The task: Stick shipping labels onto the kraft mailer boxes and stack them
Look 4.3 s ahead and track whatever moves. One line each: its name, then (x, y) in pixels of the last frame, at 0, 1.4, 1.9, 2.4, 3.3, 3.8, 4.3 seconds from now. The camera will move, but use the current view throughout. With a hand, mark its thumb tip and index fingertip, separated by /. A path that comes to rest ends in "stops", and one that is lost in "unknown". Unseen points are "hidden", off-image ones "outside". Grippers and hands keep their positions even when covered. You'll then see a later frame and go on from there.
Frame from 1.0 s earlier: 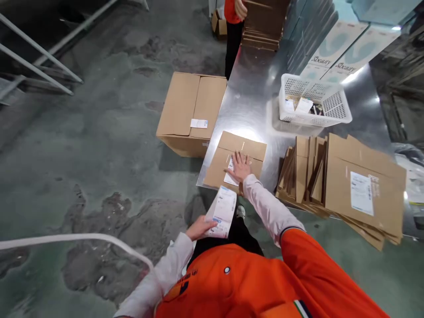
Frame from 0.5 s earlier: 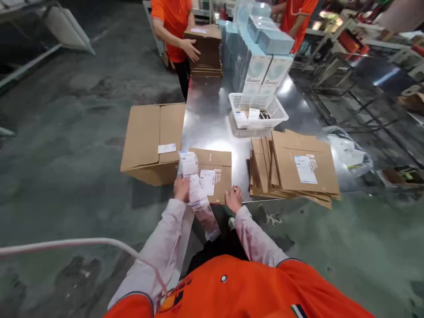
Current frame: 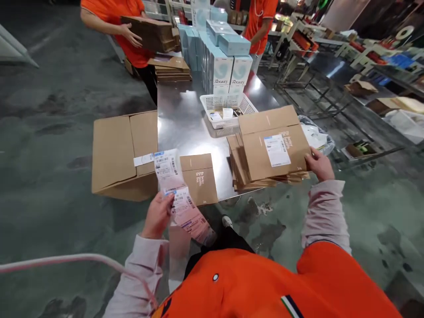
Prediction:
strip of shipping labels: (178, 194) hidden (173, 203) (177, 188) (193, 220) hidden hidden
flat kraft mailer box: (274, 143) (275, 154) (275, 154) hidden hidden hidden hidden
flat kraft mailer box: (197, 179) (197, 179) (194, 180) (275, 151) (275, 156) stops
right hand: (298, 151)/(302, 146) (186, 198)/(181, 185) (209, 191)/(214, 185) (283, 155)/(293, 151) (189, 199)/(190, 198) (182, 195)/(181, 182) (206, 194)/(208, 187)

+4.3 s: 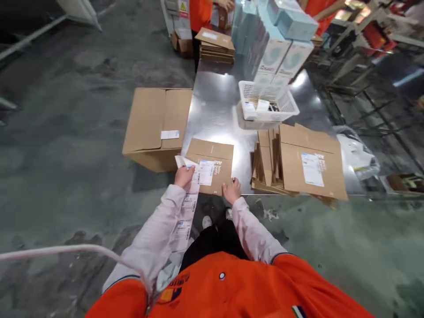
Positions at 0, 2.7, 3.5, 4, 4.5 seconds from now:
strip of shipping labels: hidden hidden (198, 213) (199, 201) (180, 197)
flat kraft mailer box: (210, 166) (314, 156) hidden hidden hidden
flat kraft mailer box: hidden (219, 146) (313, 162) stops
right hand: (222, 183)/(225, 176) (252, 169)/(256, 161) (204, 195)/(207, 189) (206, 170)/(208, 170) (190, 196)/(190, 185)

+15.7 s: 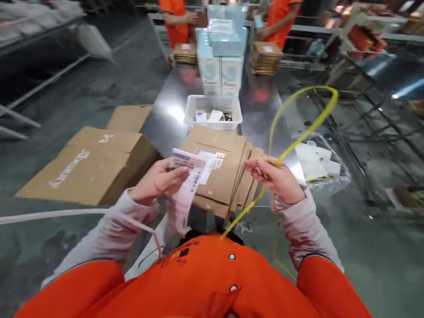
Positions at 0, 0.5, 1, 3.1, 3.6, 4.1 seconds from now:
strip of shipping labels: (184, 187) (93, 226) (41, 238) outside (12, 247) (74, 207)
yellow plastic strap: (282, 159) (119, 184) (63, 174) (172, 167) (40, 216) (82, 173)
flat kraft Sbeauty mailer box: (83, 165) (83, 165) (83, 165) (162, 177) (163, 185) (163, 185)
left hand: (191, 171)/(189, 168) (82, 211)/(97, 212) (37, 209)/(63, 207) outside/(35, 181) outside/(40, 212) unknown
right hand: (254, 158)/(246, 166) (99, 202)/(107, 199) (50, 186)/(75, 183) (162, 174)/(179, 172) (1, 231)/(47, 211) (66, 181)/(88, 179)

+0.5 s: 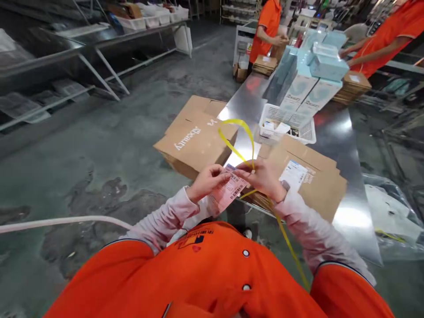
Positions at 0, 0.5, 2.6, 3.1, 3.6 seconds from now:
strip of shipping labels: (227, 188) (172, 179) (185, 151) (173, 180) (186, 165)
yellow plastic strap: (252, 163) (194, 138) (298, 166) (196, 166) (203, 142)
flat kraft Sbeauty mailer box: (194, 138) (194, 138) (281, 171) (280, 178) (280, 178)
left hand: (235, 175)/(226, 178) (181, 158)/(184, 162) (191, 145)/(200, 139) (172, 162)/(186, 161) unknown
right hand: (235, 172)/(234, 171) (185, 144)/(194, 148) (291, 169)/(291, 171) (179, 167)/(190, 163) (193, 144)/(200, 148)

